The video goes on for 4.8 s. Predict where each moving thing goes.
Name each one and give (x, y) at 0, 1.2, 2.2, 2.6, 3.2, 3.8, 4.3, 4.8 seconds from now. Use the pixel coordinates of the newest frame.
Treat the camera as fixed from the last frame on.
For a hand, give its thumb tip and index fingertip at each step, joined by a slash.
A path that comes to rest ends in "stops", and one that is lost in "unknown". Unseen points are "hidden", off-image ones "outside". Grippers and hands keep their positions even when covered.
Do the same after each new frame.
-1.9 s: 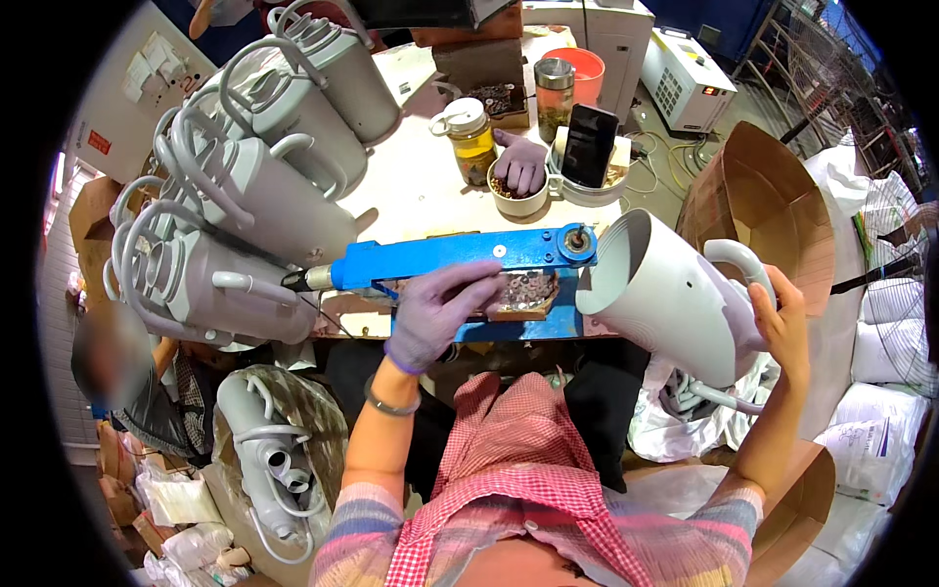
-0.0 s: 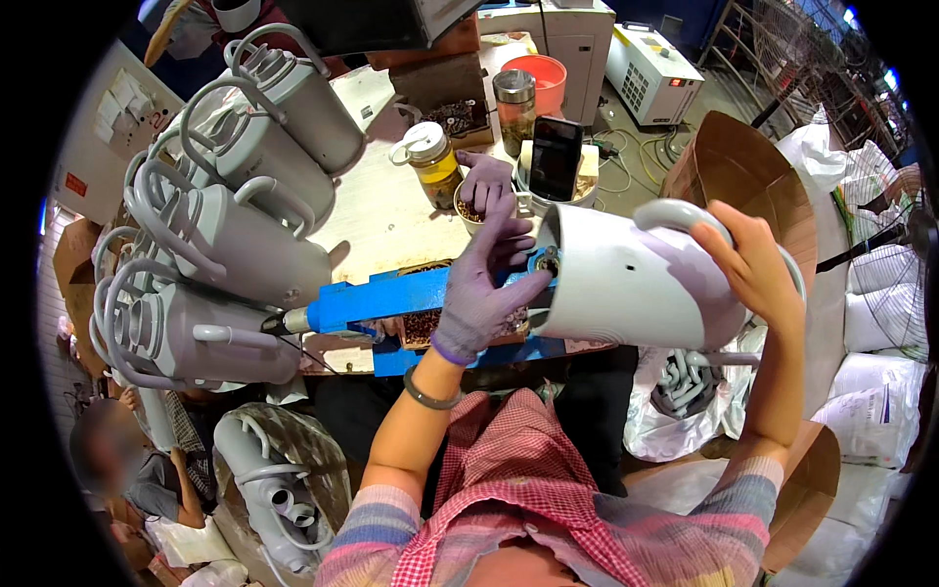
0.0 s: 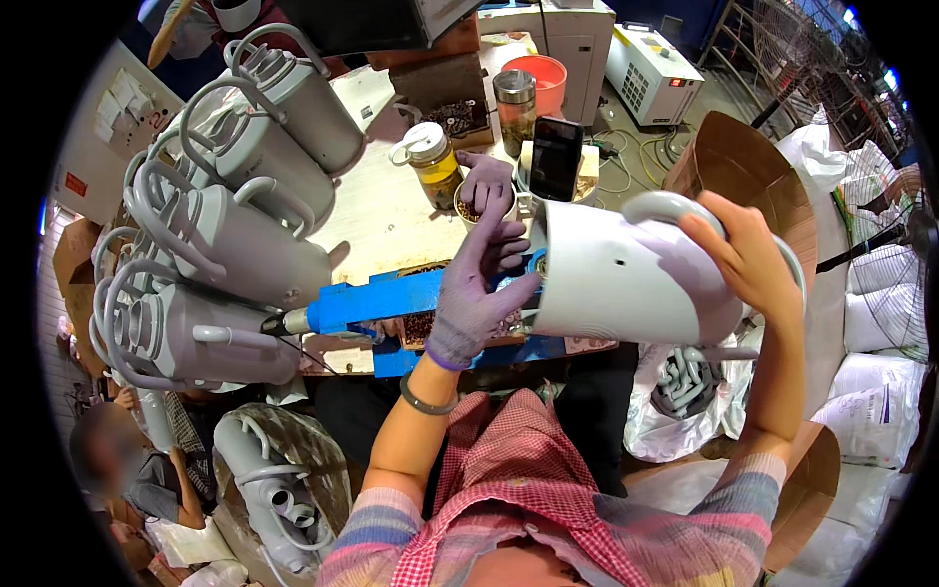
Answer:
grey flask shell: (634, 276) (581, 259) (567, 258) (572, 264) (572, 263) (652, 499) (572, 423) (544, 429)
round grey base cap: hidden hidden hidden hidden hidden outside outside (769, 577)
curved grey side handle: (675, 208) (584, 244) (589, 250) (585, 244) (589, 214) (751, 449) (591, 315) (533, 322)
left hand: (532, 266)/(513, 212) (526, 270)/(533, 275) (531, 271)/(535, 265) (532, 269)/(537, 265) (526, 273)/(535, 264) (536, 415)/(551, 394) (510, 404)/(520, 386) (451, 413)/(457, 394)
right hand: (683, 221)/(704, 233) (569, 249)/(614, 241) (579, 260)/(623, 245) (572, 248)/(618, 236) (548, 218)/(593, 223) (756, 413)/(723, 412) outside (744, 529)/(749, 506)

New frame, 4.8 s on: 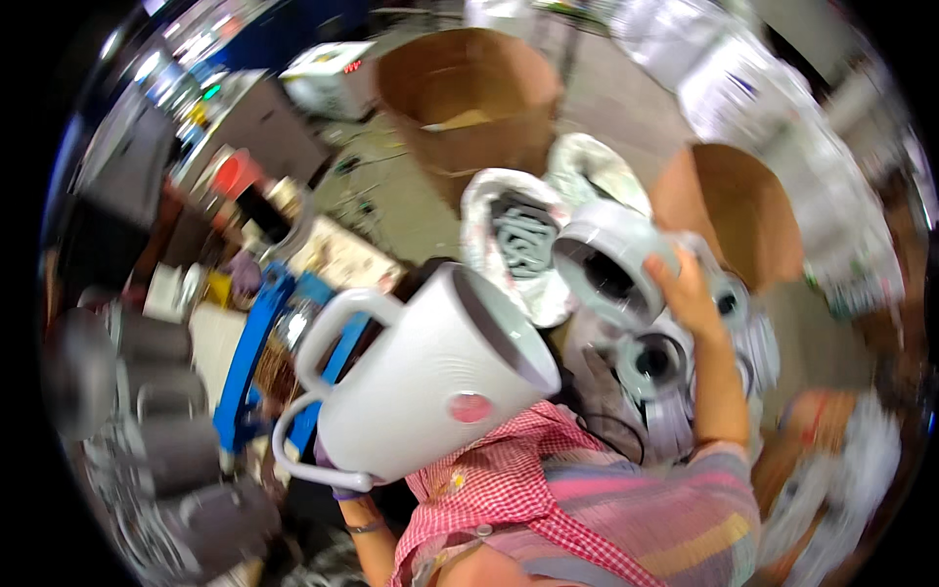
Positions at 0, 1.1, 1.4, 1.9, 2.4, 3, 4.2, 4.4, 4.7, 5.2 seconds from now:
grey flask shell: (425, 379) (328, 466) (326, 484) (326, 545) outside outside (205, 553) (213, 562) (214, 558) (224, 562)
grey flask shell: (213, 531) (213, 531) (213, 531) (213, 531) (213, 531) (199, 540) (165, 534) stops
grey flask shell: (175, 446) (175, 446) (175, 446) (175, 446) (175, 446) (175, 446) (175, 446) (175, 446) (174, 457) (190, 501)
grey flask shell: (139, 334) (139, 334) (139, 334) (139, 334) (139, 334) (139, 334) (139, 334) (139, 334) (139, 334) (157, 376)
round grey base cap: (610, 264) (282, 391) (288, 388) (293, 414) (274, 579) (269, 583) (242, 549) (247, 554) (242, 549) hidden
curved grey side handle: (335, 320) (327, 509) (266, 509) (265, 554) outside (228, 570) (181, 516) (184, 523) (181, 520) hidden
left hand: (350, 429)/(343, 413) (326, 572)/(316, 564) outside outside unknown
right hand: (636, 270)/(633, 253) (340, 427)/(306, 373) (326, 413)/(306, 389) (305, 436)/(303, 437) (253, 527)/(209, 492) (219, 533)/(216, 516) unknown

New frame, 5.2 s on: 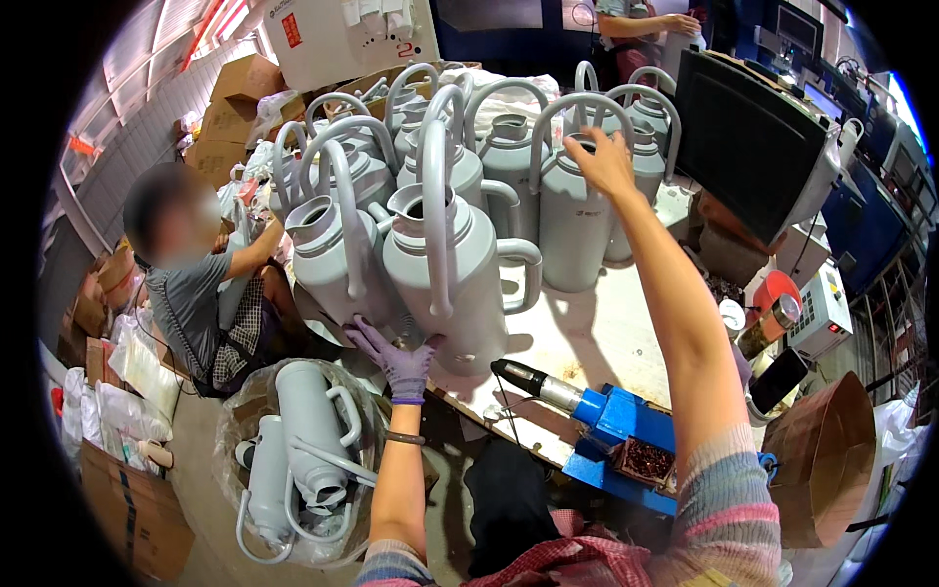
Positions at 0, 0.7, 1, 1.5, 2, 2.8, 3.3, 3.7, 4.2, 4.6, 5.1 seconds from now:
grey flask shell: (577, 217) (683, 426) (767, 523) (780, 536) (772, 525) (754, 515) (761, 514) (770, 518) (757, 523) (743, 523) (744, 518)
left hand: (438, 339)/(351, 320) (588, 496)/(597, 461) (649, 476)/(656, 463) (643, 444)/(642, 434) (648, 463)/(648, 455) (762, 458)/(765, 447) (769, 459)/(774, 443) (647, 450)/(634, 444) (661, 456)/(653, 446) (764, 459)/(773, 445) (760, 464)/(769, 426)
right hand: (556, 148)/(581, 142) (862, 475)/(878, 412) (824, 565)/(836, 539) outside/(792, 580) (783, 581)/(784, 568) (780, 575)/(778, 563) (785, 572)/(782, 559) (784, 582)/(782, 569) (779, 586)/(776, 574) outside/(779, 576) (812, 563)/(812, 548)

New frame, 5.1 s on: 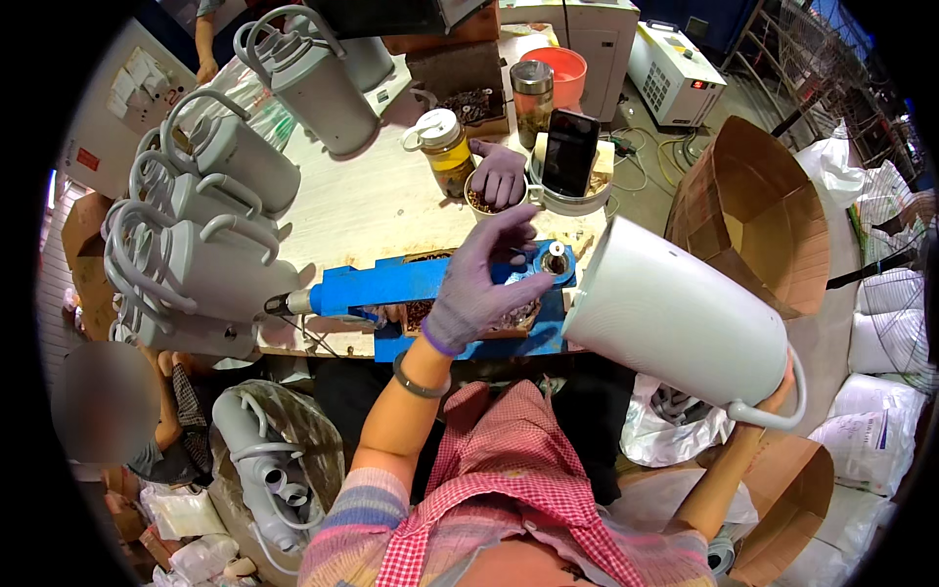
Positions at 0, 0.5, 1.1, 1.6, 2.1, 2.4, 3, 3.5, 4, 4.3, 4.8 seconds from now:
grey flask shell: (678, 320) (503, 272) (480, 274) (465, 281) (430, 272) (435, 269) (453, 258) (476, 270) (473, 275) (469, 275) (451, 276)
curved grey side handle: hidden hidden hidden hidden hidden (693, 394) (701, 420) (590, 82) (438, 188) (439, 185) (436, 211)
left hand: (544, 270)/(535, 216) (381, 302)/(400, 306) (367, 321)/(377, 318) (336, 309)/(346, 295) (316, 306)/(323, 290) (322, 307)/(326, 293) (339, 300)/(345, 289) (374, 291)/(373, 278) (389, 296)/(386, 284) (394, 298)/(387, 286) (397, 306)/(388, 292)
right hand: (787, 363)/(780, 340) (671, 257)/(657, 233) (635, 275)/(626, 246) (675, 380)/(676, 385) (646, 385)/(666, 384) (685, 391)/(693, 385) (693, 438)/(707, 425) (667, 141)/(627, 166) (441, 189)/(474, 204) (446, 185)/(476, 202) (442, 218)/(468, 211)

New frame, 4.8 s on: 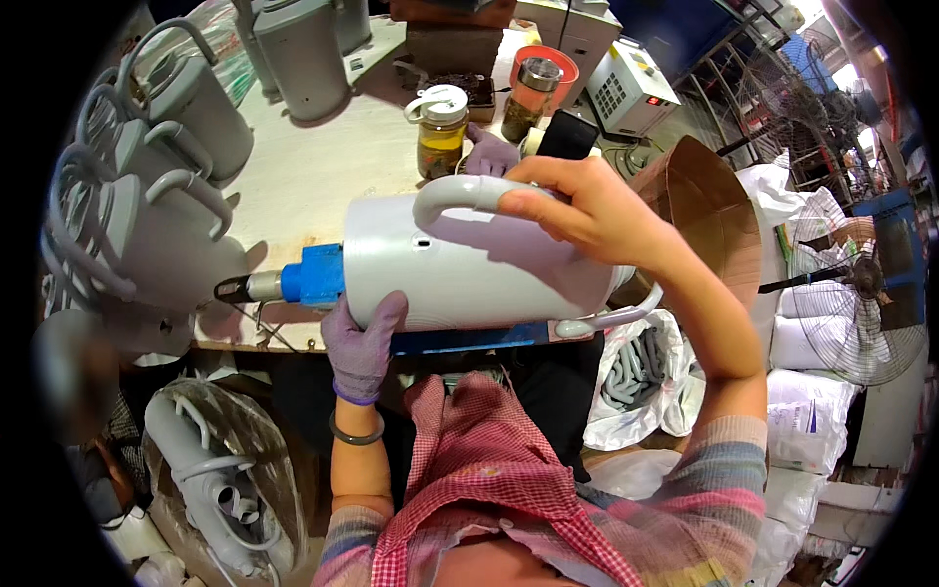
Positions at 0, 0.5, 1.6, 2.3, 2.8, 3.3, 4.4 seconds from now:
grey flask shell: (477, 264) (618, 280) (651, 303) (644, 298) (637, 319) stops
curved grey side handle: (484, 192) (655, 205) (709, 289) (702, 284) (702, 297) (696, 306) (690, 308)
left hand: (398, 295)/(379, 278) (417, 302)/(404, 288) (578, 249)/(571, 236) (575, 254)/(569, 238) (464, 305)/(457, 293) stops
right hand: (506, 201)/(509, 197) (657, 213)/(650, 197) (711, 300)/(707, 288) (703, 299)/(700, 288) (703, 313)/(698, 304) (698, 319)/(693, 311) (693, 322)/(690, 313)

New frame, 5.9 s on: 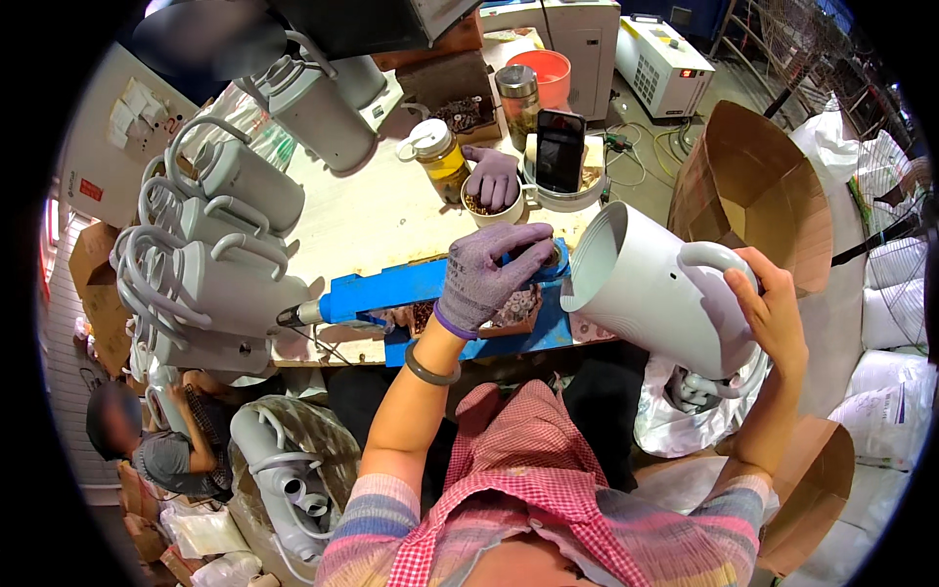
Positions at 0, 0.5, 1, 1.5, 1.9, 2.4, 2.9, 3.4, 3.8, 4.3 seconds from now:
grey flask shell: (660, 291) (597, 252) (571, 244) (573, 251) (574, 255) (571, 255) (586, 261) (654, 301) (665, 508) (597, 435)
curved grey side handle: (726, 260) (608, 185) (587, 191) (587, 205) (586, 225) (592, 225) (590, 221) (701, 269) (737, 427) (566, 305)
left hand: (546, 250)/(545, 226) (494, 258)/(501, 233) (518, 259)/(529, 272) (520, 268)/(529, 278) (520, 262)/(531, 284) (524, 270)/(537, 277) (522, 256)/(536, 266) (502, 382)/(511, 332) (595, 446)/(616, 412) (518, 372)/(531, 360)
right hand: (727, 270)/(730, 265) (605, 198)/(630, 190) (572, 192)/(620, 198) (575, 207)/(623, 209) (572, 230)/(627, 226) (574, 232)/(624, 223) (565, 230)/(619, 219) (709, 247)/(712, 275) (727, 386)/(706, 378) outside

